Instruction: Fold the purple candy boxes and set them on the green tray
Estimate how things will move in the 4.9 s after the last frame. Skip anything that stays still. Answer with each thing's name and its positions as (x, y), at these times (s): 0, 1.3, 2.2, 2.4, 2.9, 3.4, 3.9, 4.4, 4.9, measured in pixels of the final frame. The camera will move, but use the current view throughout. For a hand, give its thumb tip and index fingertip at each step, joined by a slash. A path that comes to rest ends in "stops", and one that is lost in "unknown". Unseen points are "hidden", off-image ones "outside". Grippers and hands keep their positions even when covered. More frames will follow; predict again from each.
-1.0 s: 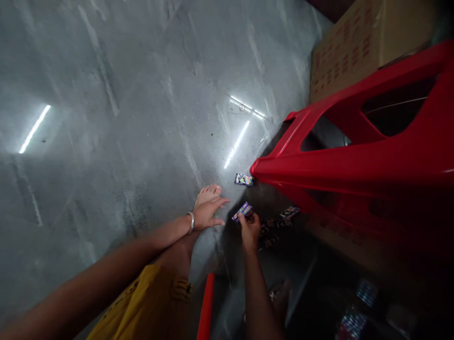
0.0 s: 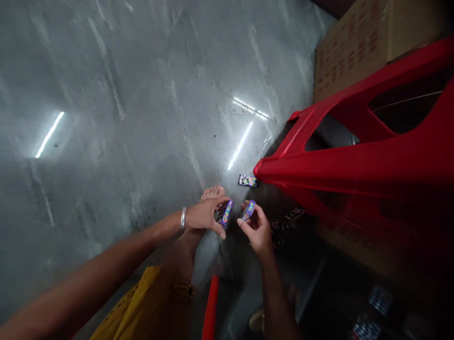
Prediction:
purple candy box: (248, 180) (245, 181) (234, 209) (233, 210) (245, 211) (237, 222) (237, 217) stops
left hand: (227, 240)/(235, 206) (223, 226)/(228, 214) unknown
right hand: (239, 220)/(245, 204) (248, 190)/(251, 176) (238, 216)/(233, 210) (235, 218)/(232, 210) (242, 222)/(244, 210) (242, 213)/(234, 209) (233, 228)/(231, 222) (232, 218)/(238, 219) (237, 214)/(227, 222)

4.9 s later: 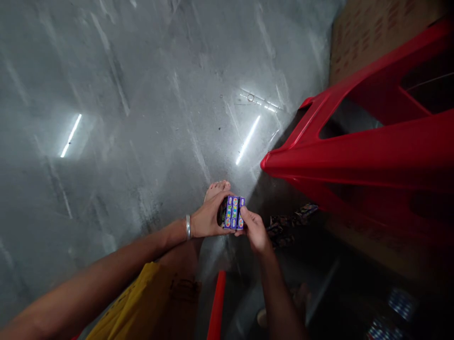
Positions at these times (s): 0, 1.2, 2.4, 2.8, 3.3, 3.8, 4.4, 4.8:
bunch of purple candy boxes: (231, 212) (228, 210) (234, 216) (234, 220) (235, 219) (233, 217) (223, 217) (226, 231)
purple candy box: (241, 212) (249, 208) (246, 220) (246, 219) (245, 219) (254, 218) (240, 228) (242, 238)
left hand: (236, 232)/(237, 197) (231, 232)/(237, 203) (236, 246)/(243, 199) (240, 242)/(243, 203) (239, 243)/(242, 202) (238, 241)/(241, 200) (227, 228)/(235, 217) (225, 240)/(241, 223)
right hand: (242, 209)/(233, 217) (245, 217)/(250, 200) (243, 219)/(236, 218) (241, 221)/(235, 216) (243, 217)/(235, 217) (255, 214)/(249, 211) (250, 237)/(238, 218) (250, 253)/(232, 231)

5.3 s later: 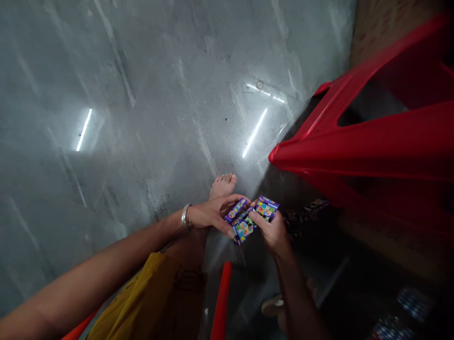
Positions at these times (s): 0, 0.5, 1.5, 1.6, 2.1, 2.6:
bunch of purple candy boxes: (238, 217) (240, 209) (236, 202) (236, 201) (235, 202) (234, 207)
purple candy box: (265, 210) (266, 204) (260, 201) (259, 201) (259, 203) (245, 209)
left hand: (233, 242)/(252, 205) (239, 245)/(257, 194) (239, 231)/(246, 186) (239, 230)/(245, 186) (241, 229)/(243, 186) (242, 235)/(246, 189)

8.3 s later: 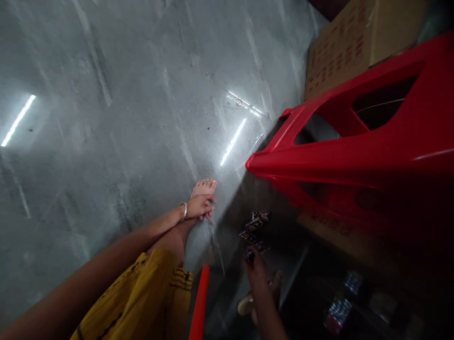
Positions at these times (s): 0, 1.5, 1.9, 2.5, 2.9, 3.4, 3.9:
bunch of purple candy boxes: (250, 253) (215, 208) (210, 206) (208, 206) (208, 206) (192, 196) hidden
purple candy box: (258, 220) (258, 220) (258, 220) (254, 222) (261, 217) (250, 247) hidden
right hand: (254, 244)/(252, 246) (204, 218)/(217, 206) unknown

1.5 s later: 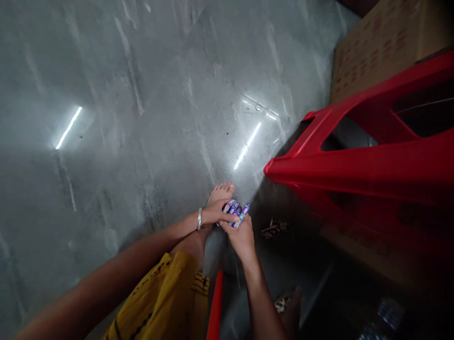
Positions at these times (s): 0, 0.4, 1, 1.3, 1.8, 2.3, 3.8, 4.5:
bunch of purple candy boxes: (233, 213) (229, 211) (228, 211) (228, 211) (214, 200) hidden hidden hidden
purple candy box: (274, 229) (274, 229) (272, 231) (280, 226) (269, 256) hidden hidden hidden

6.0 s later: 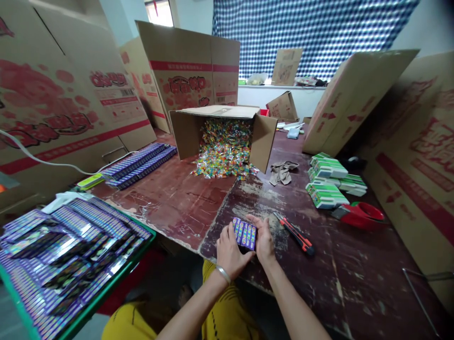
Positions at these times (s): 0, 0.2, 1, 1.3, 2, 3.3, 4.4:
left hand: (252, 254)/(232, 223) (248, 254)/(235, 220) (246, 254)/(235, 218) (248, 254)/(230, 219) (248, 254)/(227, 220) (254, 257)/(239, 222) (242, 258)/(239, 221)
right hand: (268, 221)/(249, 217) (262, 219)/(250, 215) (247, 222)/(245, 220) (240, 225)/(244, 212) (234, 227)/(240, 206) (261, 248)/(261, 239) (255, 239)/(250, 219)

